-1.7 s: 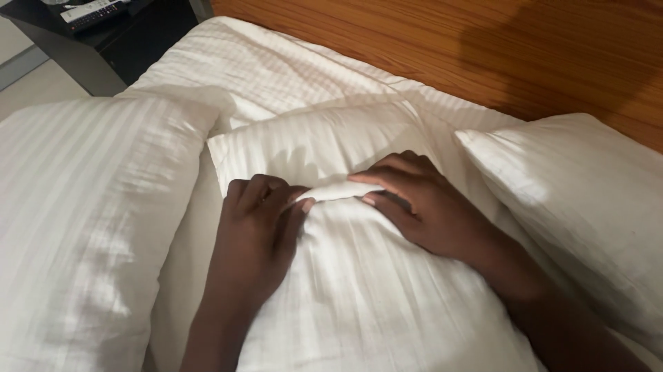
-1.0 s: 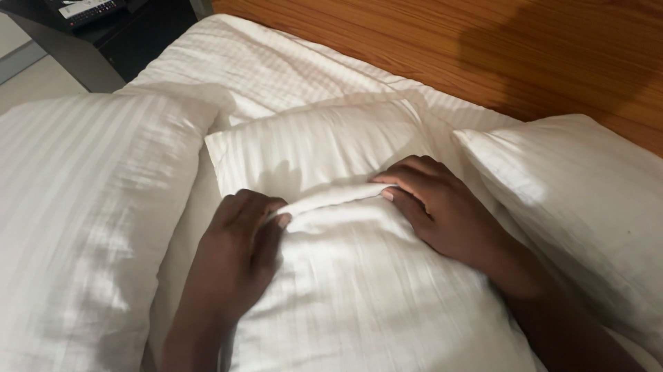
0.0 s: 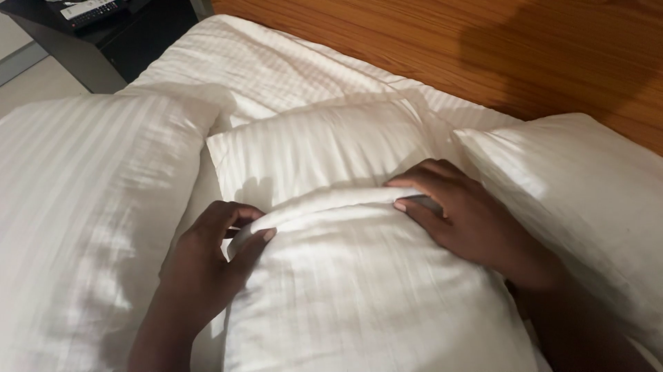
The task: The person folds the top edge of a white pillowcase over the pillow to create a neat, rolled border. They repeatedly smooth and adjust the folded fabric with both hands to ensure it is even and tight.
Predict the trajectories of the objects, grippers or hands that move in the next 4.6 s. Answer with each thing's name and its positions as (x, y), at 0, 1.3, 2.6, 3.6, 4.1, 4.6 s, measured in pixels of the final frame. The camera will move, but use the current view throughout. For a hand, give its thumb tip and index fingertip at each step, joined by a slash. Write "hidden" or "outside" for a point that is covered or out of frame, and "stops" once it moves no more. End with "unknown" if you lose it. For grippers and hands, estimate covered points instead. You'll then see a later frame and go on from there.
left hand: (269, 236)/(258, 215) (282, 228)/(270, 199) (266, 233)/(247, 225) (296, 220)/(284, 199) (299, 215)/(289, 194) (299, 222)/(296, 207)
right hand: (398, 209)/(392, 191) (415, 204)/(414, 188) (431, 203)/(436, 186) (398, 209)/(398, 185) (392, 204)/(390, 183) (390, 212)/(382, 195)

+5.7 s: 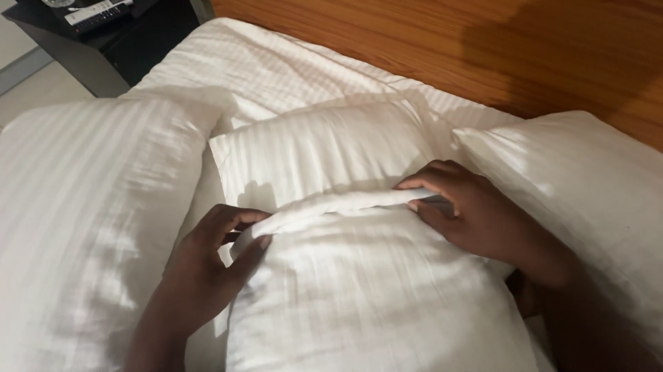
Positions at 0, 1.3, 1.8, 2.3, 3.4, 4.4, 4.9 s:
left hand: (268, 241)/(264, 219) (246, 254)/(246, 232) (246, 263)/(245, 240) (245, 273)/(241, 259) (272, 248)/(264, 219) (297, 239)/(291, 211) (308, 239)/(302, 199)
right hand: (412, 212)/(401, 190) (432, 206)/(428, 186) (434, 212)/(433, 194) (438, 218)/(438, 202) (427, 218)/(420, 193) (410, 222)/(395, 202) (388, 226)/(371, 201)

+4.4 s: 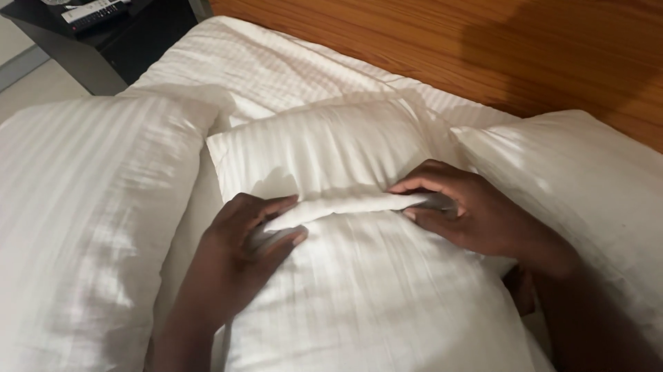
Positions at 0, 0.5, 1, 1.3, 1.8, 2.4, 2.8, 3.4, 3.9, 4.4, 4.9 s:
left hand: (298, 237)/(292, 209) (309, 237)/(303, 197) (308, 246)/(310, 214) (266, 249)/(262, 232) (252, 265)/(253, 241) (250, 277)/(248, 256) (255, 277)/(251, 247) (250, 265)/(253, 235) (244, 261)/(240, 248) (276, 248)/(259, 231) (293, 239)/(276, 226)
right hand: (410, 221)/(395, 200) (389, 224)/(372, 200) (382, 226)/(367, 208) (412, 217)/(402, 202) (428, 219)/(425, 204) (439, 223)/(440, 215) (443, 227)/(440, 210) (445, 235)/(443, 215) (453, 223)/(456, 216) (424, 224)/(426, 204) (422, 218)/(415, 201)

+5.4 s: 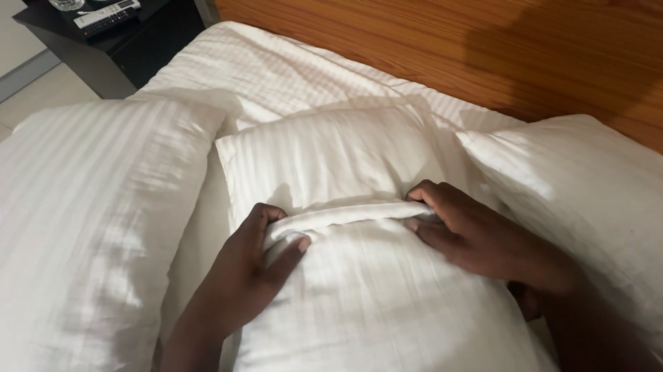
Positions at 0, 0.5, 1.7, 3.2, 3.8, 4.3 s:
white pillow in striped pillowcase with rolled edge: (364, 245) (363, 243) (364, 249) (363, 246) (374, 252) (333, 236)
left hand: (305, 238)/(291, 228) (314, 239)/(295, 214) (276, 264)/(263, 245) (246, 270)/(245, 270) (293, 323)/(288, 249) (299, 306)/(297, 264)
right hand: (411, 229)/(405, 204) (394, 233)/(394, 207) (428, 234)/(423, 220) (454, 238)/(450, 222) (475, 252)/(486, 227) (625, 100)/(572, 73)

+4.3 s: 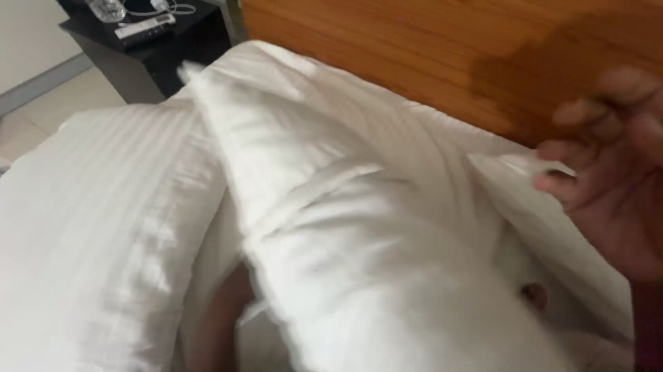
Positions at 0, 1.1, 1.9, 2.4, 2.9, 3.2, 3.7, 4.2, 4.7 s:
white pillow in striped pillowcase with rolled edge: (352, 243) (383, 255) stops
left hand: (316, 306)/(316, 267) (293, 225)/(273, 231) (296, 246)/(287, 266) (317, 263)/(293, 265) (304, 257)/(300, 272) (308, 248)/(306, 258) (309, 256)/(311, 262) (326, 253)/(326, 258) (341, 243)/(341, 244)
right hand: (630, 131)/(583, 106) (483, 240)/(479, 217) (484, 235)/(472, 235) (463, 240)/(459, 242) (464, 230)/(458, 239) (454, 223)/(451, 232) (448, 231)/(443, 239) (439, 237)/(436, 240) (423, 239)/(417, 237)

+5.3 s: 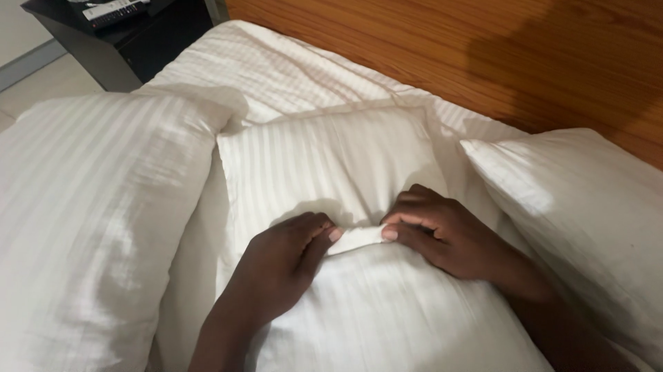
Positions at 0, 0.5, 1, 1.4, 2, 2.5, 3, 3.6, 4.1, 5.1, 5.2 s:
left hand: (334, 235)/(329, 236) (323, 238)/(315, 245) (275, 272)/(267, 268) (271, 283)/(262, 285) (256, 285)/(254, 264) (249, 285)/(241, 273) (264, 271)/(259, 266) (273, 270)/(270, 265) (289, 261)/(276, 268) (319, 248)/(313, 245) (319, 261)/(312, 255)
right hand: (384, 234)/(384, 233) (394, 234)/(394, 230) (436, 226)/(425, 212) (432, 238)/(439, 236) (447, 231)/(441, 217) (448, 230)/(459, 231) (448, 229)/(440, 227) (439, 234)/(434, 235) (419, 231)/(418, 227) (394, 238)/(391, 220) (397, 243)/(392, 227)

